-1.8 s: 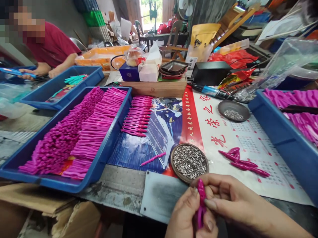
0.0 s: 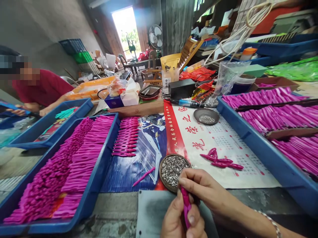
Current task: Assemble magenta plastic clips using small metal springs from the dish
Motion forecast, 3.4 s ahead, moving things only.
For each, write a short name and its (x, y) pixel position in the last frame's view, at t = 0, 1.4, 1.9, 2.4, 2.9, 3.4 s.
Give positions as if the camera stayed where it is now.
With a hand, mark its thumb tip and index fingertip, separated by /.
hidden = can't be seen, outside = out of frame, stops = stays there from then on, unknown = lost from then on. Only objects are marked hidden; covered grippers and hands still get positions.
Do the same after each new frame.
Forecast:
magenta plastic clip: (187, 206) hidden (194, 223) (203, 231) outside (199, 234)
right hand: (178, 177)/(185, 193) (195, 200)/(197, 206) (200, 224)/(198, 228) outside/(207, 232) outside outside/(194, 227)

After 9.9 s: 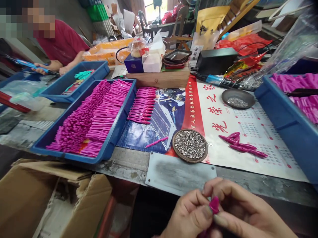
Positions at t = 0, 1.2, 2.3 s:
magenta plastic clip: (212, 210) (202, 192) (215, 202)
left hand: (210, 208)/(213, 214) (198, 174)/(206, 190) (215, 194)/(224, 202)
right hand: (216, 209)/(217, 212) (210, 176)/(212, 186) (211, 196)/(204, 196)

